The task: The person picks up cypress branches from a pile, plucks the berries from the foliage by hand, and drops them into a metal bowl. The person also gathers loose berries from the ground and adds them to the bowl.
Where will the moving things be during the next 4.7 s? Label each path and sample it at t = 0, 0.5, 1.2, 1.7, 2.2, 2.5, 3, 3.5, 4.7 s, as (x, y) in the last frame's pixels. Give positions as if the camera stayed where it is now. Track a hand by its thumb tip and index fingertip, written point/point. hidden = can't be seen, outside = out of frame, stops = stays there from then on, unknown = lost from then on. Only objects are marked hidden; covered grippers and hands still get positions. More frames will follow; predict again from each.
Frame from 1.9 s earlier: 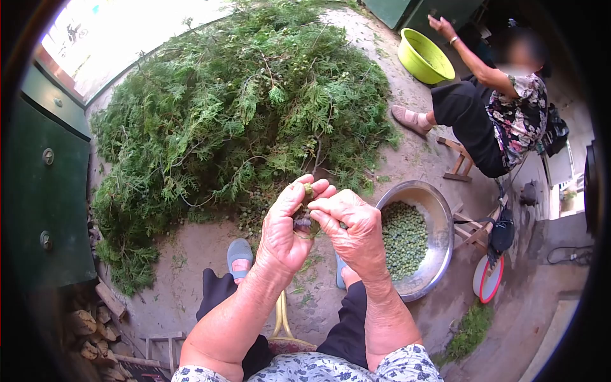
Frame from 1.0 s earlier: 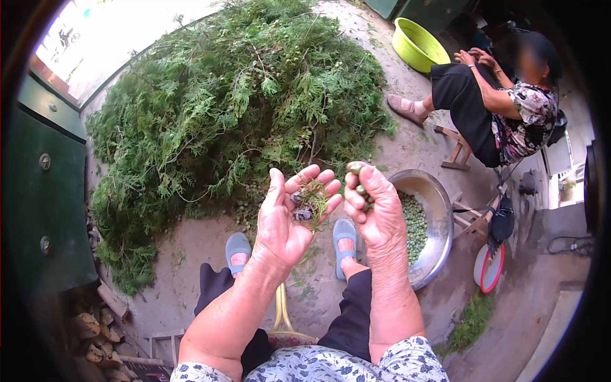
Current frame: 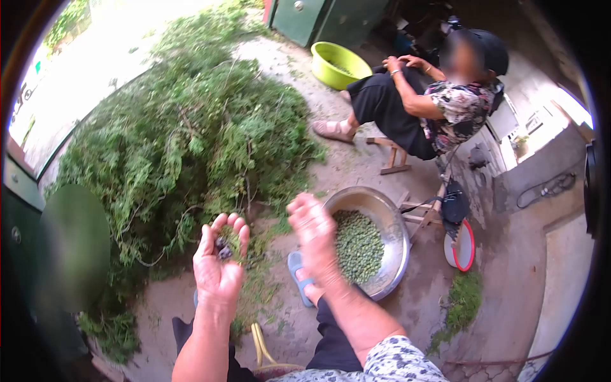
clump of cypress scraps and dark berries: (227, 244) hidden hidden hidden (252, 277) (274, 329) hidden hidden hidden
left hand: (201, 226)/(221, 217) (239, 235)/(249, 233) (272, 248)/(251, 221) (289, 258)/(265, 224) (141, 222)/(151, 212) (120, 226)/(132, 220) (118, 233)/(129, 227) (128, 247)/(139, 234) (140, 243)/(151, 233)
right hand: (301, 211)/(303, 198) (265, 231)/(237, 235) (265, 237)/(238, 227) (253, 240)/(231, 238) (249, 262)/(243, 269) (265, 312)/(264, 316) (239, 223)/(241, 221) (251, 257)/(257, 260) (224, 236)/(230, 231)

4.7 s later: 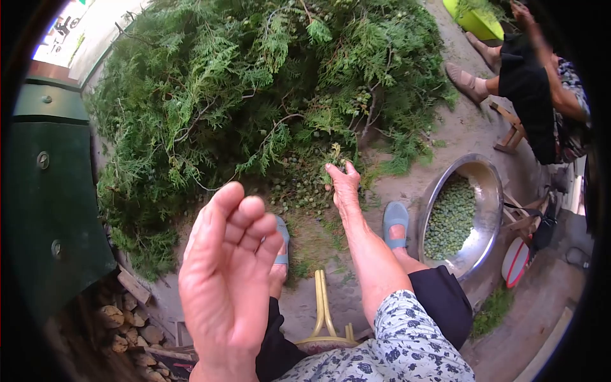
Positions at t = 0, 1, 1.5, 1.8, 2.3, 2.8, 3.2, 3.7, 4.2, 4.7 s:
bunch of cypress sprigs with berries: (337, 159) (341, 251) (354, 250) (373, 246) (402, 234) (375, 213) (374, 214) (396, 225) (402, 224) (420, 228)
left hand: (203, 212)/(233, 187) (282, 200)/(352, 164) (335, 202)/(399, 169) (365, 197)/(421, 170) (363, 175)/(421, 164) (338, 167)/(399, 156) (351, 167)/(400, 158) (359, 167)/(405, 159) (369, 168)/(413, 165) (401, 180)/(433, 177)
right hand: (327, 165)/(335, 159) (305, 309)/(399, 213) (373, 340)/(402, 222) (446, 318)/(457, 214) (559, 221)/(553, 171) (366, 305)/(393, 271) (393, 280)/(393, 255) (492, 240)/(490, 198) (536, 218)/(513, 186) (548, 218)/(511, 200)

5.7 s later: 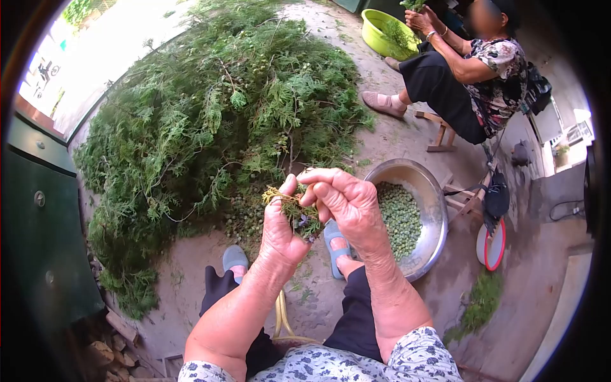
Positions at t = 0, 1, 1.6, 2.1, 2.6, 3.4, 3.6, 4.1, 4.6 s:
bunch of cypress sprigs with berries: (302, 210) (297, 206) (289, 208) (296, 218) (294, 219) (294, 221) (294, 222) (288, 224) (301, 230)
left hand: (286, 176)/(307, 177) (283, 176)/(299, 175) (273, 175)/(290, 176) (293, 185)/(303, 188) (291, 187)/(300, 189) (287, 188)/(293, 190) (286, 190)/(292, 192) (285, 190)/(290, 193) (297, 196)/(300, 198)
right hand: (319, 183)/(306, 176) (330, 163)/(327, 162) (343, 151)/(331, 152) (318, 178)/(316, 183) (328, 169)/(321, 161) (309, 182)/(305, 171) (317, 175)/(317, 165) (319, 169)/(311, 155) (338, 168)/(337, 157)

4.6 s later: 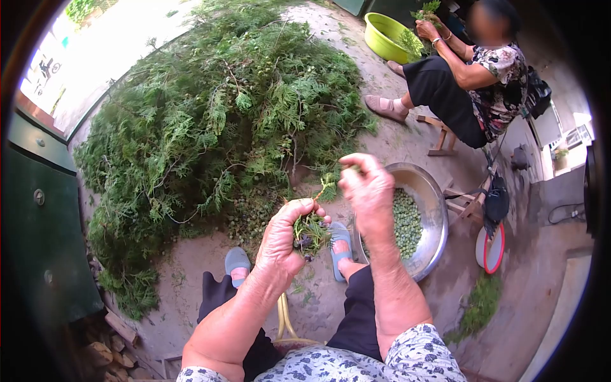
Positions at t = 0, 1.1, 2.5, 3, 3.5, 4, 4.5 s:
bunch of cypress sprigs with berries: (310, 233) (279, 211) (277, 202) (277, 198) (292, 216) (273, 199) (265, 193)
left hand: (307, 200)/(309, 201) (260, 176)/(276, 183) (256, 173)/(273, 174) (252, 170)/(273, 166) (277, 182)/(290, 180) (249, 172)/(270, 166) (217, 173)/(254, 146)
right hand: (346, 172)/(345, 161) (330, 275)/(315, 243) (322, 190)/(315, 189) (306, 197)/(303, 177) (288, 186)/(289, 179) (333, 210)/(318, 198) (337, 164)/(303, 155)

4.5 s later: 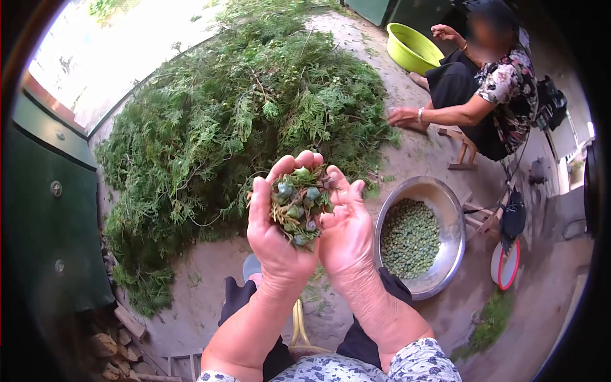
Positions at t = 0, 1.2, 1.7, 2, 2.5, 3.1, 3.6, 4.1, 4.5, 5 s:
bunch of cypress sprigs with berries: (299, 203) (341, 200) (344, 201) (320, 210) (310, 210) (315, 214) (319, 218) (316, 227) (347, 229) (319, 228)
left hand: (252, 181)/(290, 157) (273, 187)/(305, 172) (284, 189)/(308, 173) (281, 190)/(305, 173) (285, 187)/(309, 173) (282, 197)/(316, 178) (300, 189)/(322, 183) (301, 196)/(317, 199) (340, 190)/(355, 200) (309, 186)/(333, 196)
right hand: (366, 178)/(333, 168) (388, 172)/(357, 160) (396, 173)/(358, 160) (389, 197)/(337, 161) (352, 203)/(331, 165) (277, 218)/(281, 189) (354, 185)/(342, 169) (328, 196)/(329, 183) (361, 195)/(352, 190) (348, 181)/(334, 184)

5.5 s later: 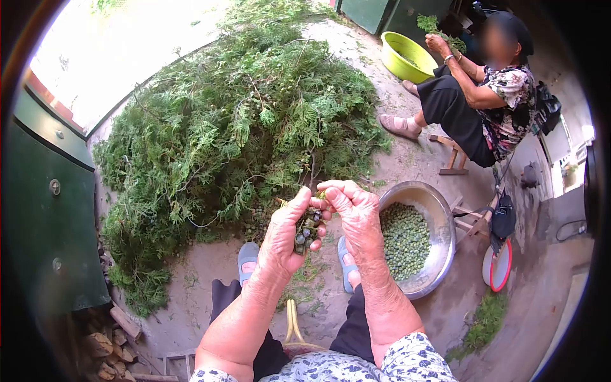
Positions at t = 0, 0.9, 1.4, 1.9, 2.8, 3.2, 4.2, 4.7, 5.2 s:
bunch of cypress sprigs with berries: (306, 229) (331, 223) (316, 221) (310, 218) (316, 219) (316, 218) (317, 220) (321, 222) (312, 217)
left hand: (303, 191)/(320, 202) (335, 191)/(335, 198) (304, 181)/(328, 196) (298, 181)/(317, 192) (303, 180)/(330, 184) (304, 180)/(330, 185) (304, 183)/(332, 190) (310, 183)/(334, 194) (300, 178)/(330, 183)
right hand: (328, 190)/(322, 188) (351, 181)/(351, 181) (356, 177)/(344, 182) (325, 199)/(322, 190) (331, 200)/(330, 194) (337, 198)/(335, 192) (333, 211)/(327, 199) (339, 211)/(333, 204) (369, 182)/(357, 180)

